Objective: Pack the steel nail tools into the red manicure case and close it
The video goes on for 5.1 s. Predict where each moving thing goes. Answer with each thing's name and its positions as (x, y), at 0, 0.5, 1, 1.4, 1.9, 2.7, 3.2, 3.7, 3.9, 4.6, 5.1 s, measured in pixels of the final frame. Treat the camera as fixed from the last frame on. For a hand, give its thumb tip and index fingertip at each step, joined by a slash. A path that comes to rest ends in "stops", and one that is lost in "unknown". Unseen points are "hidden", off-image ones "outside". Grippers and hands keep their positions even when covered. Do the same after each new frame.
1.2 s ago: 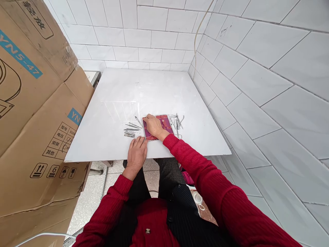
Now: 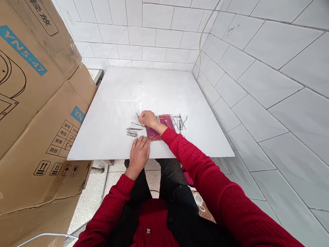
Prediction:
slim steel nail tool: (141, 121) (150, 120) (150, 120) (150, 120) (151, 120) (151, 121) (150, 122) stops
right hand: (140, 120)/(140, 121) (150, 120)/(149, 114) (149, 119)/(148, 112) (149, 119)/(148, 113) (150, 114)/(153, 114) (153, 117)/(149, 112) (150, 119)/(147, 114) (152, 119)/(148, 118) (152, 119)/(148, 118) (151, 120)/(148, 120) (151, 120)/(146, 120)

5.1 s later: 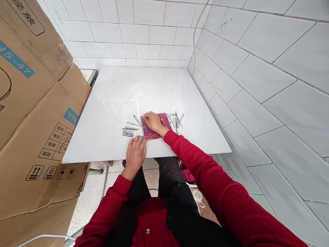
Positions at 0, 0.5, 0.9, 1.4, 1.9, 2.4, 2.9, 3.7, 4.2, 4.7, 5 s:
right hand: (147, 119)/(142, 119) (147, 119)/(142, 120) (148, 118)/(143, 119) (149, 120)/(144, 120) (150, 121)/(143, 119) (153, 125)/(146, 123) (145, 136)/(144, 132) (141, 128)/(139, 131) (150, 120)/(149, 123) (142, 123)/(142, 127) (152, 118)/(151, 121)

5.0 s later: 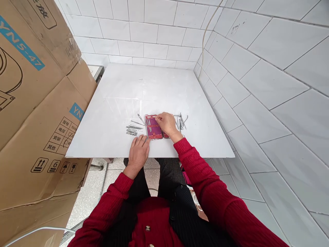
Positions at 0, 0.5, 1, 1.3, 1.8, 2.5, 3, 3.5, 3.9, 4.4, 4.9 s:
flat steel nail tool: (135, 126) (135, 126) (135, 126) hidden hidden hidden (133, 125) (145, 120) (151, 120) stops
right hand: (157, 118)/(155, 121) (153, 124)/(152, 129) (141, 125)/(141, 129) (137, 125)/(137, 129) (138, 125)/(135, 127) (138, 126)/(135, 127) (136, 127)/(134, 127) (144, 119)/(143, 121) (151, 118)/(148, 111) (151, 118)/(148, 112) (153, 117)/(147, 117)

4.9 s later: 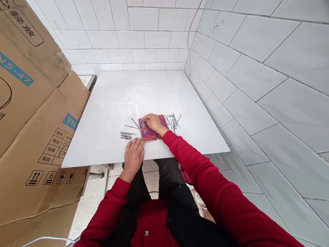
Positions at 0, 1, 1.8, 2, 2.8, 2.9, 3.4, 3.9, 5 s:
short steel nail tool: (126, 134) (126, 134) (126, 134) (126, 134) (126, 134) (126, 134) (127, 134) (135, 129) (146, 122)
right hand: (147, 120)/(141, 121) (147, 121)/(142, 121) (150, 133)/(145, 132) (149, 133)/(145, 133) (136, 128)/(136, 131) (135, 128)/(136, 131) (133, 134)/(133, 136) (136, 130)/(135, 131) (148, 122)/(144, 114)

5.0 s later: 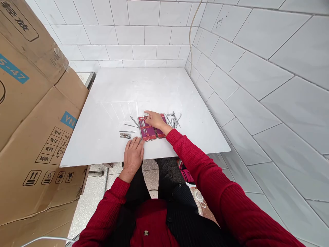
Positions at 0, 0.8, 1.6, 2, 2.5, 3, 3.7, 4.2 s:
right hand: (147, 121)/(144, 113) (147, 123)/(143, 115) (147, 122)/(143, 116) (148, 119)/(144, 121) (138, 125)/(137, 128) (131, 131)/(130, 130) (149, 121)/(144, 113) (148, 119)/(143, 118)

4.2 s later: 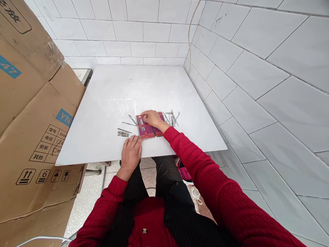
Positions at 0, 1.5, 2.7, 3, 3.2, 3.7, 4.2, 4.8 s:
thin steel pick: (129, 123) (129, 123) (129, 123) (129, 123) (129, 123) (129, 123) (127, 125) (137, 110)
right hand: (146, 117)/(141, 117) (152, 122)/(148, 122) (152, 122)/(148, 122) (147, 122)/(143, 121) (138, 125)/(136, 127) (133, 122)/(132, 124) (129, 127)/(129, 125) (137, 115)/(138, 112)

